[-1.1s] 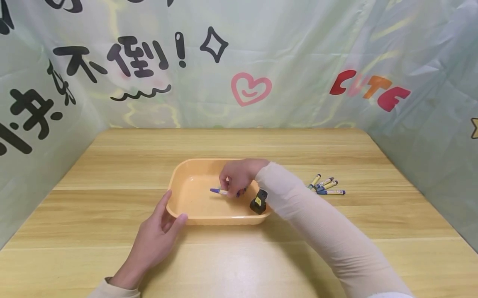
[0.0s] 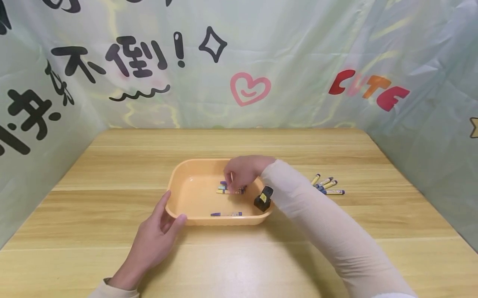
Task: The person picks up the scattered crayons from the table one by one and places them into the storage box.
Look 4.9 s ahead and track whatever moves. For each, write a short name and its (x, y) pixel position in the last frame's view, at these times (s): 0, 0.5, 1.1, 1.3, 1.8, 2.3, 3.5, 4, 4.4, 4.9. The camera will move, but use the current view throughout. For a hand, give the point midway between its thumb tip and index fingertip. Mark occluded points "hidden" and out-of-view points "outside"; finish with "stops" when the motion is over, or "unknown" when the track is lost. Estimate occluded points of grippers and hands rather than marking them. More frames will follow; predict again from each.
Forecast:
green crayon with yellow wrapper: (315, 180) (315, 180) (315, 180) (315, 180) (315, 180) (311, 184) (302, 172) (296, 164) (288, 159) (278, 154)
right hand: (235, 190) (246, 171) (278, 157) (296, 154) (307, 161) (312, 184) (306, 172) (299, 166) (292, 161) (283, 156)

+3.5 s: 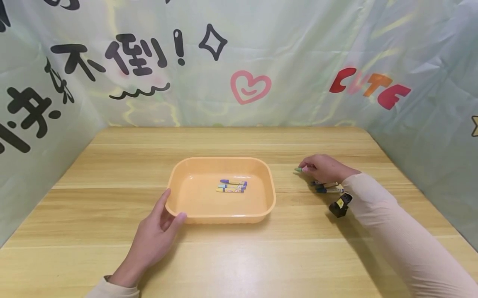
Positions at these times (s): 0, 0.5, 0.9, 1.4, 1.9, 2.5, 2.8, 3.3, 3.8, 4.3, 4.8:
green crayon with yellow wrapper: (302, 171) (296, 163) (288, 158) (278, 152) (271, 150) (262, 150) (257, 153) (251, 158) (244, 164) (236, 169) (225, 174)
right hand: (306, 170) (299, 164) (292, 160) (283, 155) (275, 152) (266, 153) (260, 155) (253, 159) (248, 165) (241, 169) (231, 176)

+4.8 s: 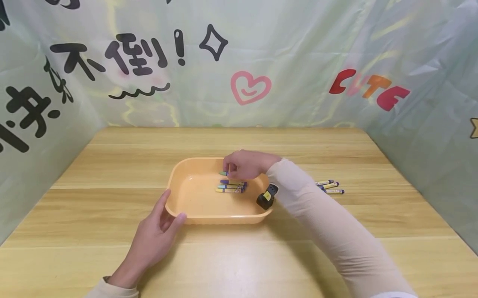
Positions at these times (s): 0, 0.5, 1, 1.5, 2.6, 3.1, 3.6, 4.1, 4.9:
green crayon with yellow wrapper: (227, 175) (221, 180) (225, 186) (228, 212) stops
right hand: (231, 176) (228, 185) (231, 190) (231, 189) (259, 164) (296, 171) (316, 178) (317, 184) (316, 178)

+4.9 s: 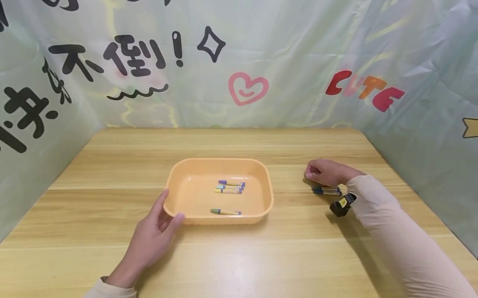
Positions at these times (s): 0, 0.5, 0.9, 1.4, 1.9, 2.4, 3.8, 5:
dark gray crayon with yellow wrapper: (311, 179) (304, 173) (298, 169) (291, 161) (280, 154) (265, 152) (224, 159) (218, 188)
right hand: (313, 177) (306, 174) (300, 169) (293, 163) (284, 157) (268, 156) (227, 163) (221, 189)

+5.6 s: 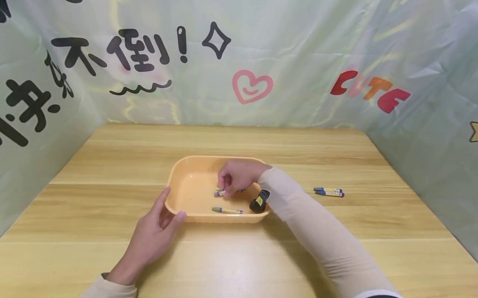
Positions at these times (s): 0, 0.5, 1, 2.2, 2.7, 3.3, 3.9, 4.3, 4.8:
gray-blue crayon with yellow wrapper: (328, 190) (328, 190) (328, 190) (328, 190) (328, 190) (326, 190) (320, 175) (304, 161) (285, 155)
right hand: (228, 195) (223, 181) (236, 164) (314, 180) (330, 191) (331, 191) (324, 176) (307, 163) (287, 158)

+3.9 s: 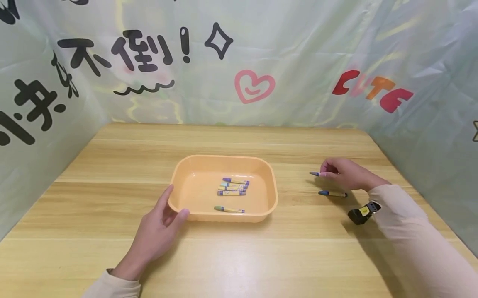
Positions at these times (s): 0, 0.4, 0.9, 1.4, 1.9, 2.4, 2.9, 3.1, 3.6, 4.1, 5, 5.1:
gray-blue crayon with yellow wrapper: (321, 175) (306, 160) (286, 154) (269, 152) (252, 154) (235, 157) (220, 167) (215, 170) (208, 178) (206, 182) (207, 192) (207, 192)
right hand: (326, 176) (308, 162) (288, 158) (272, 155) (254, 158) (236, 160) (221, 169) (216, 174) (209, 180) (206, 185) (236, 156) (245, 155)

